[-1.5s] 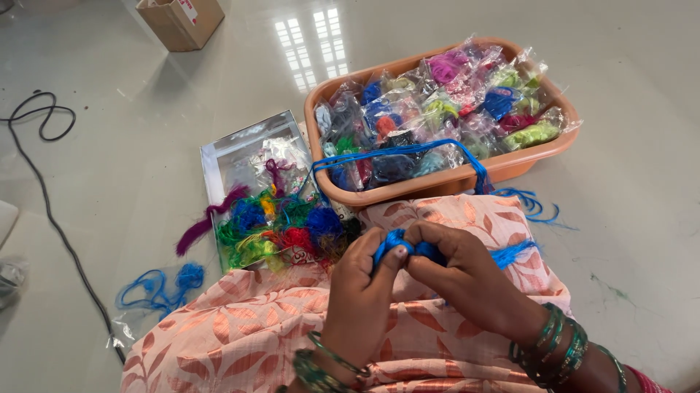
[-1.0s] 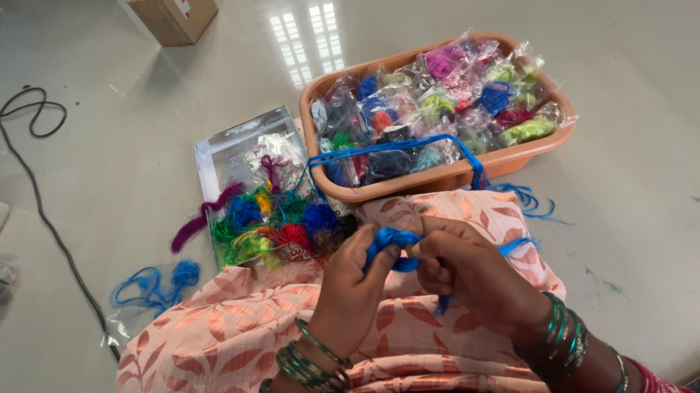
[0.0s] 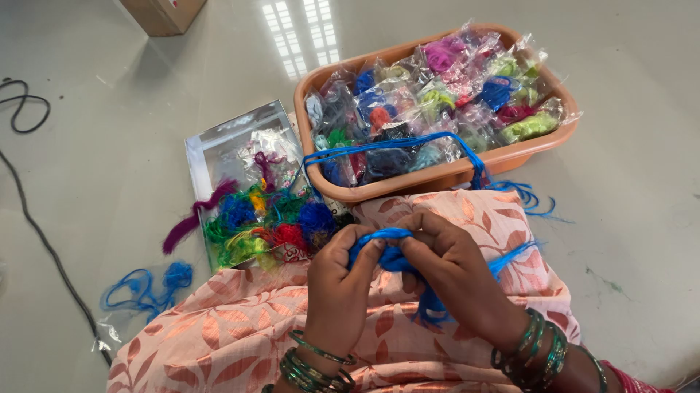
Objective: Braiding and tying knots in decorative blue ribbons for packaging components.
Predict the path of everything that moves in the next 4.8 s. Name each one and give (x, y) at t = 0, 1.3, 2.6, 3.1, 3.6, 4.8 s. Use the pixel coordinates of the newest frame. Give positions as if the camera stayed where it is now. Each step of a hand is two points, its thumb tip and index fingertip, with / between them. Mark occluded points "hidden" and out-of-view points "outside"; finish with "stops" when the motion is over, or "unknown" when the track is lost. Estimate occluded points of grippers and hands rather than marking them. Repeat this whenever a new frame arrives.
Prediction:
blue thread bundle: (389, 245) (381, 237) (391, 266) (394, 256) (404, 246) (462, 231)
left hand: (379, 240)/(380, 243) (373, 243)/(369, 228) (378, 269)/(392, 261) (388, 272)/(383, 265) (375, 263)/(369, 261) (361, 247)/(361, 246)
right hand: (405, 242)/(392, 242) (386, 256)/(395, 237) (407, 276)/(398, 286) (428, 249)/(420, 260) (454, 216)/(447, 237) (585, 229)/(582, 215)

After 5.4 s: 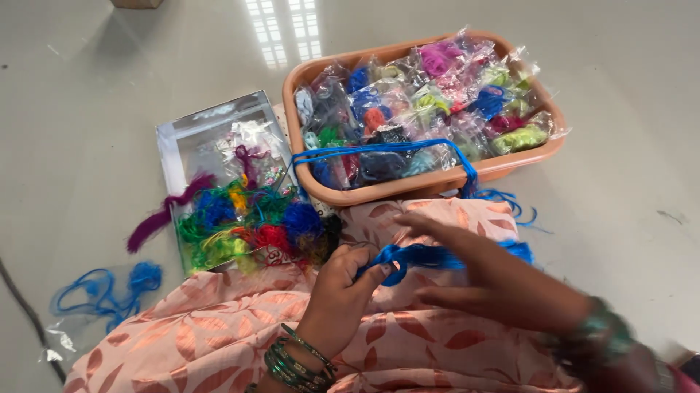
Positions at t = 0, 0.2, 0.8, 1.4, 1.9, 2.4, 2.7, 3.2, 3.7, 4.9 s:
blue thread bundle: (416, 258) (407, 262) (419, 267) (458, 264) (455, 283) (430, 315) (430, 282) (403, 344) (419, 360) (424, 340)
left hand: (387, 269)/(380, 274) (380, 279)/(377, 270) (381, 293)/(374, 254) (408, 292)/(413, 303) (407, 312)/(403, 335) (398, 317)/(395, 338) (365, 303)/(374, 324) (369, 302)/(391, 315) (392, 338)/(434, 360) (420, 347)/(424, 328)
right hand: (429, 289)/(412, 213) (437, 264)/(418, 246) (444, 261)/(429, 247) (573, 233)/(573, 210) (510, 264)/(495, 264) (433, 346)/(403, 289) (511, 276)/(482, 269) outside (445, 380)/(413, 364) (446, 339)/(437, 346)

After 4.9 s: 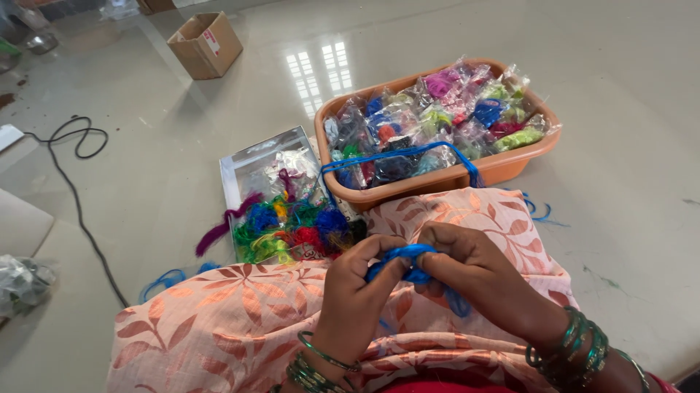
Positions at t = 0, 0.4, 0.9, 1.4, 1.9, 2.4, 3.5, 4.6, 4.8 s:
blue thread bundle: (407, 260) (408, 258) (397, 257) (375, 237) (363, 231) (400, 242) (466, 243) (456, 232) (417, 243)
left hand: (403, 262)/(407, 251) (394, 258)/(402, 261) (380, 253)/(387, 247) (363, 238)/(369, 231) (362, 233)/(367, 230) (387, 253)/(388, 248) (446, 258)/(440, 243) (397, 246)/(406, 260) (391, 233)/(408, 246)
right hand: (425, 259)/(419, 266) (420, 254)/(412, 244) (408, 245)/(400, 238) (394, 239)/(384, 213) (384, 236)/(374, 221) (420, 218)/(403, 218) (495, 241)/(489, 233) (506, 239)/(504, 228) (456, 291)/(446, 284)

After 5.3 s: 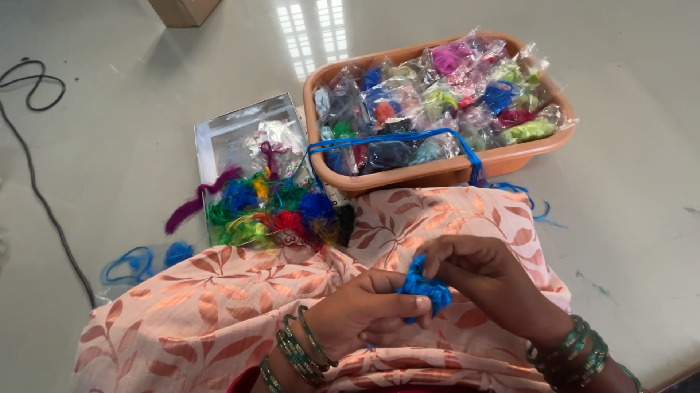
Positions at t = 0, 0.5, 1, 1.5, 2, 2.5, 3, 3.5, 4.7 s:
blue thread bundle: (422, 288) (428, 272) (429, 265) (415, 265) (419, 262) (393, 214) (367, 266) (342, 252) (351, 250)
tangle of multicolored threads: (276, 214) (276, 214) (276, 214) (276, 214) (276, 214) (276, 214) (276, 214) (276, 214) (255, 211)
left hand: (419, 301)/(423, 317) (412, 275)/(418, 278) (421, 270)/(418, 261) (400, 256)/(408, 268) (401, 269)/(402, 261) (356, 264)/(356, 221) (194, 158)/(191, 153) (205, 172)/(200, 164) (211, 211)/(223, 203)
right hand: (435, 268)/(428, 272) (437, 290)/(424, 275) (448, 261)/(436, 263) (441, 271)/(439, 249) (447, 262)/(439, 248) (400, 185)/(384, 193) (356, 278)/(356, 277) (330, 269)/(332, 267) (333, 270)/(344, 269)

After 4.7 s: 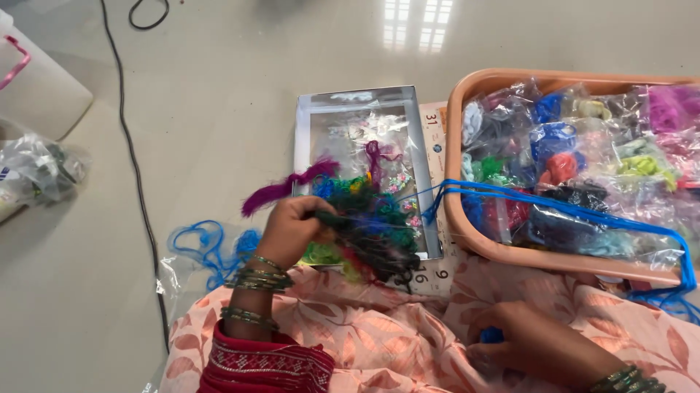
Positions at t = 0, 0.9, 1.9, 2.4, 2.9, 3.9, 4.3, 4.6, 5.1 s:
blue thread bundle: (491, 336) (491, 330) (431, 351) hidden hidden (482, 382) (491, 384) (487, 388) (474, 386)
tangle of multicolored threads: (361, 227) (321, 218) (344, 224) stops
small clear plastic bag: hidden hidden hidden hidden (343, 133) (425, 329) (420, 336) (418, 343) (413, 346)
left hand: (323, 224)/(338, 218) (245, 203)/(246, 188) (320, 188)/(323, 192) (330, 152)/(326, 157) (335, 134)/(332, 136) (390, 338)/(387, 325) (386, 341)/(381, 327) (393, 346)/(387, 332) (393, 345)/(377, 341)
right hand: (465, 357)/(474, 354) (477, 348)/(474, 345) (501, 326)/(489, 329) unknown

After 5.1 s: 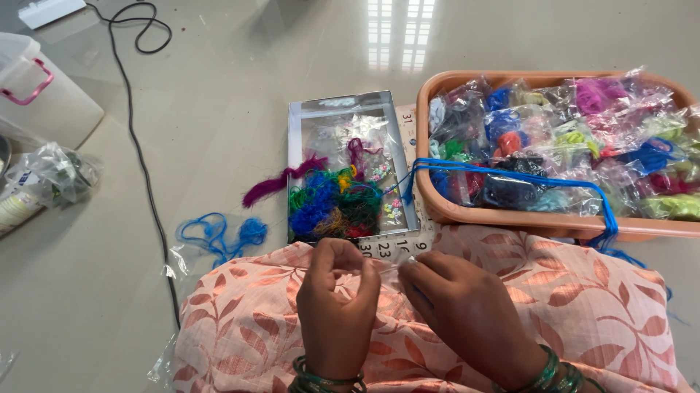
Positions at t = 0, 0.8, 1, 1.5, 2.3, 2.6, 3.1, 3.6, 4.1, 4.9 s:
blue thread bundle: (436, 288) (425, 295) (422, 301) (425, 294) (409, 294) (416, 297) (403, 286) (409, 288) (393, 285) (446, 277)
small clear plastic bag: (389, 265) (399, 270) (400, 273) (401, 276) (394, 291) (399, 296) (396, 291) (406, 284) (401, 289) (434, 275)
left hand: (374, 265)/(361, 262) (390, 291)/(394, 279) (382, 290)/(389, 280) (396, 295)/(398, 278) (396, 297)/(394, 271) (401, 309)/(400, 272) (397, 300)/(392, 265) (398, 300)/(400, 276) (395, 298)/(393, 267) (395, 273)/(398, 255)
right hand: (407, 290)/(409, 274) (409, 294)/(416, 284) (408, 298)/(414, 286) (410, 293)/(420, 286) (416, 287)/(399, 269) (406, 303)/(403, 288) (402, 303)/(410, 286) (417, 323)/(397, 290) (428, 307)/(426, 285) (463, 280)/(460, 279)

